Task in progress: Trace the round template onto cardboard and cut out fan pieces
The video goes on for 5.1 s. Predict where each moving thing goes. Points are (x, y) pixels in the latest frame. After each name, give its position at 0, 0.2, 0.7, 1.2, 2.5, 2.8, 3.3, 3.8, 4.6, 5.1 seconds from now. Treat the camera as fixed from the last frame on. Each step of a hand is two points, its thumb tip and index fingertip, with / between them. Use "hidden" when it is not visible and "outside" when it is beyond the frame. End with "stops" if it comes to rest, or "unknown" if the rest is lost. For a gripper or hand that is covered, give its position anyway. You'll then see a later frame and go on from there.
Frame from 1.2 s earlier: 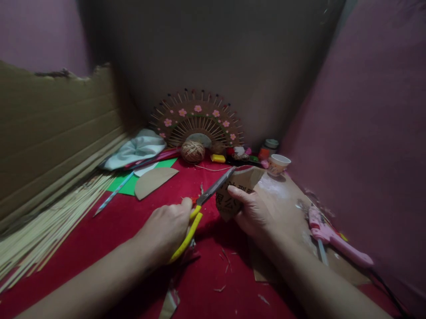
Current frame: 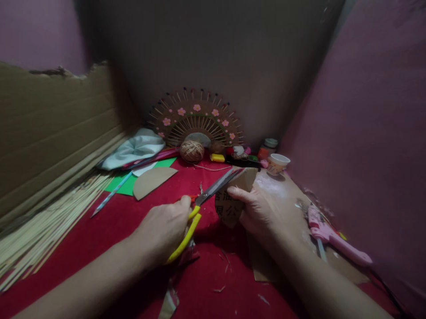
yellow-handled scissors: (198, 202) (197, 202) (193, 193) (197, 199) (196, 199) (195, 200) (190, 191) (195, 197) (194, 200) (192, 192)
cardboard semicircle with printed back: (234, 194) (234, 194) (235, 192) (233, 193) (230, 198) (230, 198) (230, 197) (227, 200) (226, 200) (228, 196)
left hand: (195, 217)/(187, 216) (192, 214)/(185, 216) (190, 207)/(183, 211) (193, 211)/(186, 213) (192, 210)/(185, 214) (189, 213)/(182, 211) (186, 205)/(181, 208) (189, 209)/(182, 212) (187, 211)/(180, 214) (188, 205)/(183, 208)
right hand: (231, 191)/(230, 174) (230, 190)/(230, 177) (233, 188)/(234, 181) (230, 192)/(228, 181) (225, 200)/(223, 191) (224, 201)/(222, 193) (225, 200)/(222, 193) (220, 207)/(217, 199) (220, 209)/(216, 202) (219, 204)/(221, 200)

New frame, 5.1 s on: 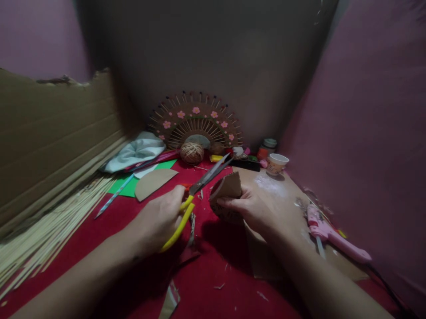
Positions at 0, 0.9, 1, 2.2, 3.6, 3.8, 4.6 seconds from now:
yellow-handled scissors: (192, 192) (197, 198) (197, 197) (184, 188) (180, 179) (180, 177) (169, 171)
cardboard semicircle with printed back: (226, 196) (224, 201) (224, 201) (222, 194) (221, 217) (220, 215) (215, 203)
left hand: (189, 205)/(184, 208) (189, 210)/(184, 212) (189, 210)/(185, 212) (193, 198)/(186, 209) (197, 195)/(192, 197) (196, 196)/(191, 195) (190, 189)/(185, 187)
right hand: (218, 204)/(220, 200) (217, 214)/(215, 207) (217, 213)/(215, 208) (220, 201)/(211, 193) (216, 209)/(213, 189) (221, 196)/(213, 191) unknown

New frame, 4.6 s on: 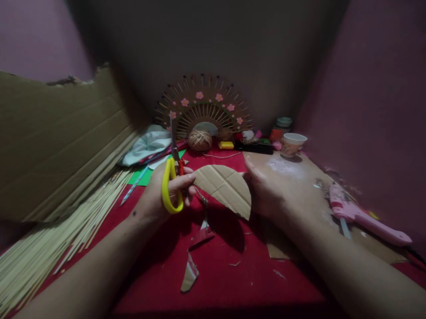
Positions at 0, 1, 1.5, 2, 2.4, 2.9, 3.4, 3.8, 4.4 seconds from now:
yellow-handled scissors: (175, 159) (173, 158) (179, 161) (201, 181) (208, 186) (207, 187) stops
cardboard semicircle with printed back: (224, 187) (222, 174) (232, 163) (256, 160) stops
left hand: (197, 174)/(193, 173) (200, 175)/(190, 170) (209, 179)/(201, 176) (199, 195)/(194, 199) (204, 200)/(199, 204) (204, 213)/(198, 205) (198, 203)/(195, 205) (201, 199)/(194, 203) (202, 199)/(197, 203)

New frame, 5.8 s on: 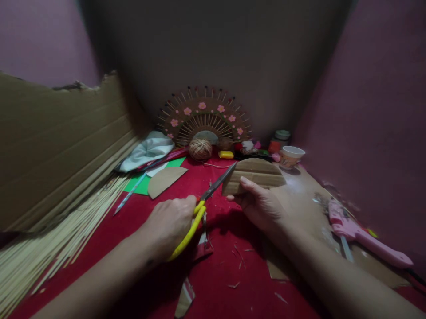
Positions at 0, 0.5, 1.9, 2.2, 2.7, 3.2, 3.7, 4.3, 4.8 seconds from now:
yellow-handled scissors: (203, 198) (197, 187) (192, 184) (196, 186) (199, 190) (206, 197) (206, 197) (205, 199) (195, 186)
left hand: (195, 213)/(191, 217) (194, 204)/(189, 208) (191, 201)/(188, 204) (194, 203)/(189, 207) (196, 206)/(191, 211) (202, 211)/(197, 214) (203, 210)/(197, 213) (200, 213)/(194, 214) (194, 204)/(190, 207)
right hand: (242, 179)/(242, 169) (243, 179)/(242, 171) (241, 181)/(239, 167) (242, 180)/(241, 168) (246, 175)/(241, 171) (247, 173)/(244, 168) (244, 175)/(242, 172) (242, 178)/(242, 179) (245, 175)/(246, 175)

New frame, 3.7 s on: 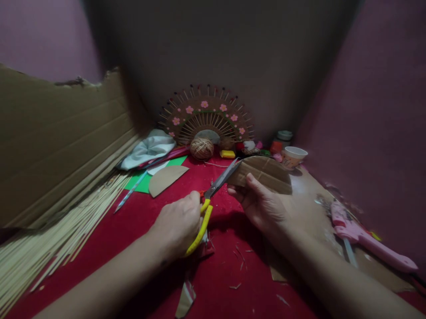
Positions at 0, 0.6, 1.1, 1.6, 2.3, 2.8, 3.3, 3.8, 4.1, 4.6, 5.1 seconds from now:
yellow-handled scissors: (208, 196) (207, 198) (197, 185) (205, 194) (207, 196) (206, 198) (203, 191) (206, 196) (205, 197) (199, 186) (203, 192)
left hand: (204, 210)/(198, 212) (202, 213)/(195, 214) (195, 203)/(191, 206) (201, 207)/(196, 211) (205, 209)/(198, 211) (203, 208)/(196, 212) (201, 206)/(196, 210) (201, 209)/(196, 211) (199, 209)/(194, 211) (193, 202)/(190, 206) (200, 206)/(194, 212)

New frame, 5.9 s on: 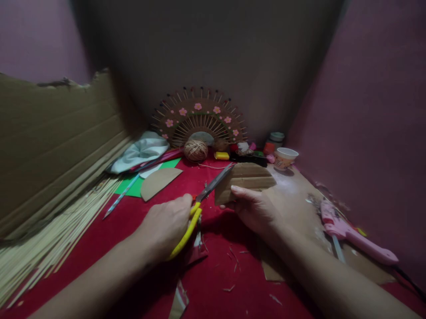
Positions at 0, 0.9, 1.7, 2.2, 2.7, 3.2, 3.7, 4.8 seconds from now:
cardboard semicircle with printed back: (243, 181) (240, 188) (238, 189) (237, 189) (237, 190) (240, 193) stops
left hand: (195, 211)/(189, 217) (197, 211)/(189, 216) (198, 216)/(191, 220) (196, 215)/(190, 218) (193, 216)/(190, 219) (197, 215)/(190, 221) (207, 233)/(192, 223) (196, 217)/(189, 222)
right hand: (232, 188)/(229, 175) (238, 179)/(236, 173) (237, 180)/(235, 172) (234, 181)/(232, 175) (234, 181)/(233, 173) (238, 180)/(237, 175) (237, 182)/(234, 174) (235, 183)/(234, 177)

